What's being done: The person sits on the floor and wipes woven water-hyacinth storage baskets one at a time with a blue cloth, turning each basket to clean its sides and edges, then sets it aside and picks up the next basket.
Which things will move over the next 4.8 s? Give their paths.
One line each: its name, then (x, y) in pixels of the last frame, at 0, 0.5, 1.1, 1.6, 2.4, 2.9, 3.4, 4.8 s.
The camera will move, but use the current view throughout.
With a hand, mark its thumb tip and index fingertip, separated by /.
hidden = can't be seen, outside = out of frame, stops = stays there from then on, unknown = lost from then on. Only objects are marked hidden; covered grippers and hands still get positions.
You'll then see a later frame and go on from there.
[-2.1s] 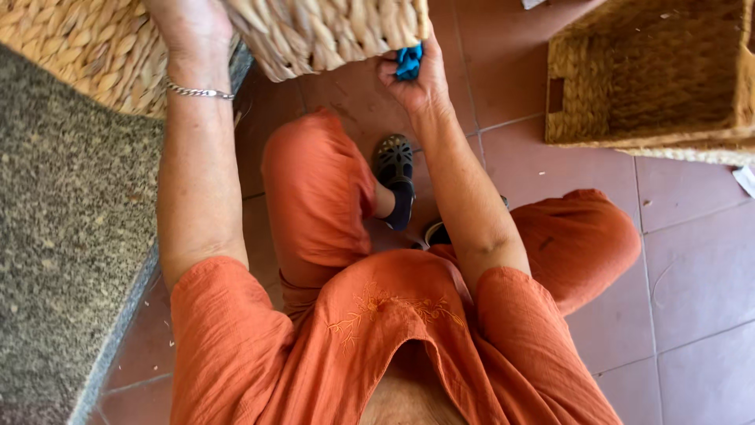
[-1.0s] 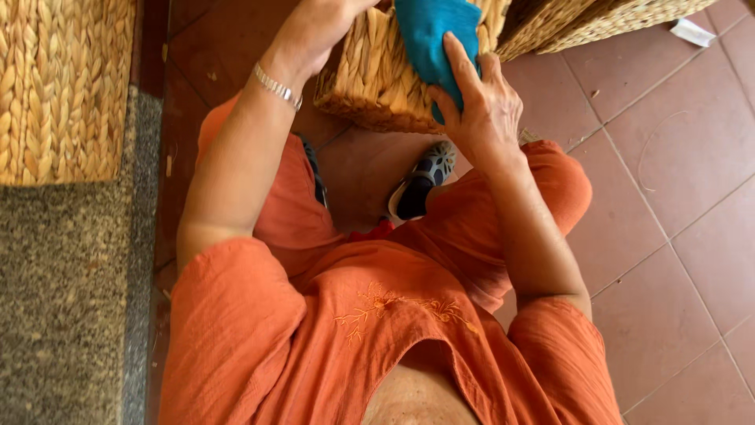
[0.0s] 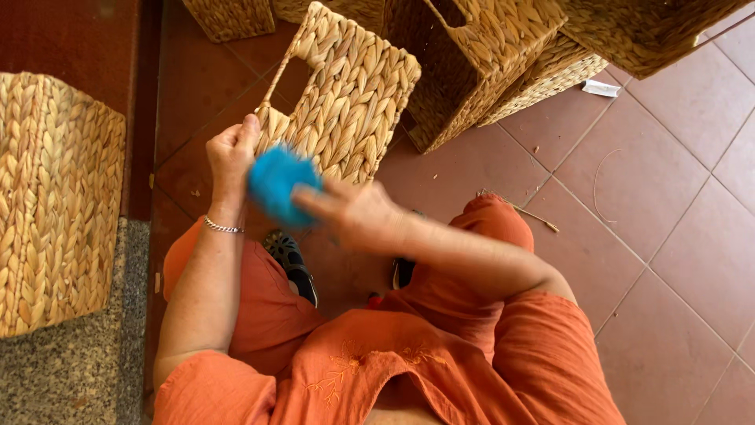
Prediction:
woven water-hyacinth basket: (336, 104) (335, 125) (338, 127) (328, 102) (345, 150) (330, 136) (326, 161) (331, 166)
blue cloth: (283, 184) (385, 48) (384, 38) (309, 171) (299, 190) (291, 203) (370, 113) hidden
left hand: (254, 117)/(259, 141) (261, 126)/(269, 135) (264, 128)/(270, 143) (251, 121)/(258, 147) (266, 130)/(267, 160) (239, 124)/(266, 148) (234, 133)/(278, 141) (254, 128)/(252, 146)
right hand: (329, 210)/(305, 176) (386, 86)/(393, 51) (379, 83)/(385, 47) (345, 171)/(330, 148) unknown

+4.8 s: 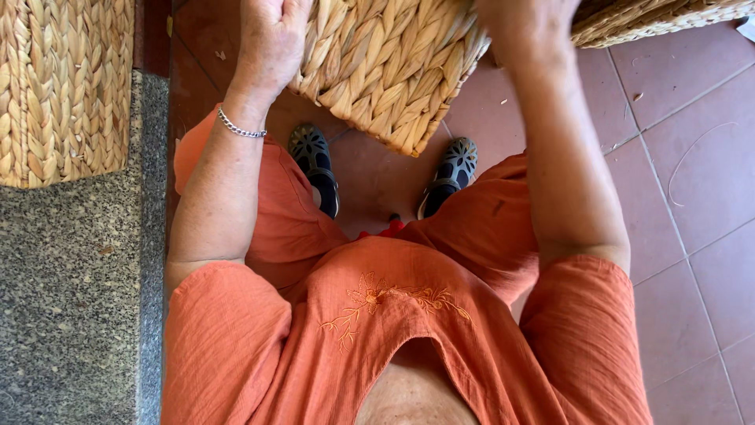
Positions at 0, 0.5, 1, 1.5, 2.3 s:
woven water-hyacinth basket: (387, 61) (383, 58) (377, 29) (351, 61) (353, 114)
blue cloth: hidden hidden (315, 114) outside (473, 3)
left hand: outside/(295, 9) outside/(305, 8) outside/(293, 4) (234, 37)/(253, 73) (300, 72)/(302, 34)

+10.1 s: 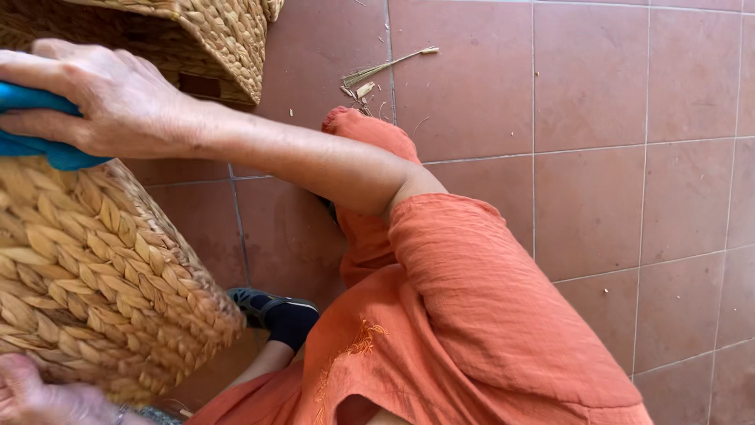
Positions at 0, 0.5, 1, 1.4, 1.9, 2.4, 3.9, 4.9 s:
woven water-hyacinth basket: (100, 272) (85, 258) (78, 268) (99, 299) (109, 278) (122, 267) (122, 267) (133, 257)
blue cloth: (41, 128) (72, 271) (49, 371) outside outside (54, 327) (47, 153) (132, 342)
left hand: (42, 338)/(45, 324) outside (14, 405)/(12, 387) outside/(37, 396) (19, 401)/(50, 393) (45, 388)/(82, 374) (41, 379)/(98, 389) (37, 384)/(83, 363)
right hand: (21, 134)/outside (114, 266)/(59, 240) (126, 368)/(65, 359) (30, 199)/(9, 175) (84, 212)/(24, 191) (140, 303)/(80, 289) (73, 154)/(14, 110) (216, 309)/(147, 317)

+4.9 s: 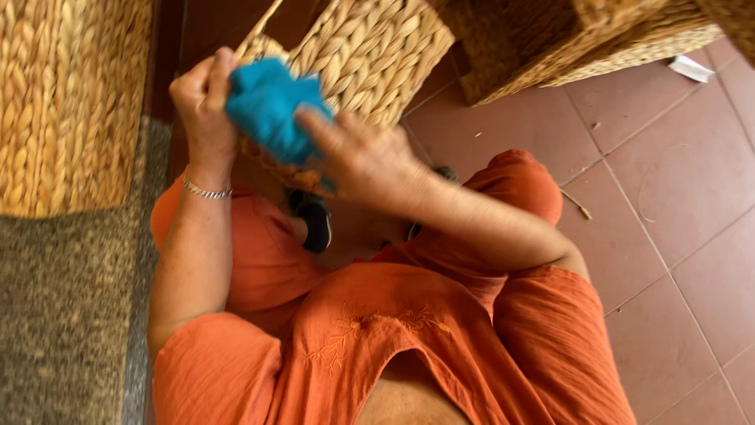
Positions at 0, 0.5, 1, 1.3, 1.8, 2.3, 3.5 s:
woven water-hyacinth basket: (342, 77) (335, 81) (320, 94) (325, 73) (283, 66) (302, 86) (336, 135)
blue cloth: (277, 110) (292, 100) (431, 28) (269, 143) outside (416, 35) (361, 99)
left hand: (218, 55)/(236, 80) (216, 37)/(226, 75) (218, 42)/(232, 74) (206, 49)/(217, 76) (223, 13)/outside outside (266, 105)/(264, 119)
right hand: (323, 160)/(311, 111) (334, 155)/(335, 111) outside (321, 173)/(306, 124) (409, 15)/outside (427, 42)/(423, 32) (374, 105)/(372, 80)

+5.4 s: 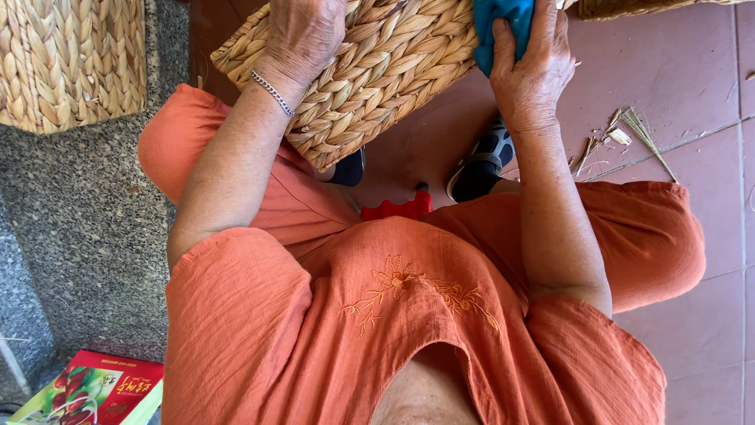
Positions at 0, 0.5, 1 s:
blue cloth: (500, 29) (508, 25) (494, 13)
right hand: (504, 31)/outside (511, 31)/outside outside

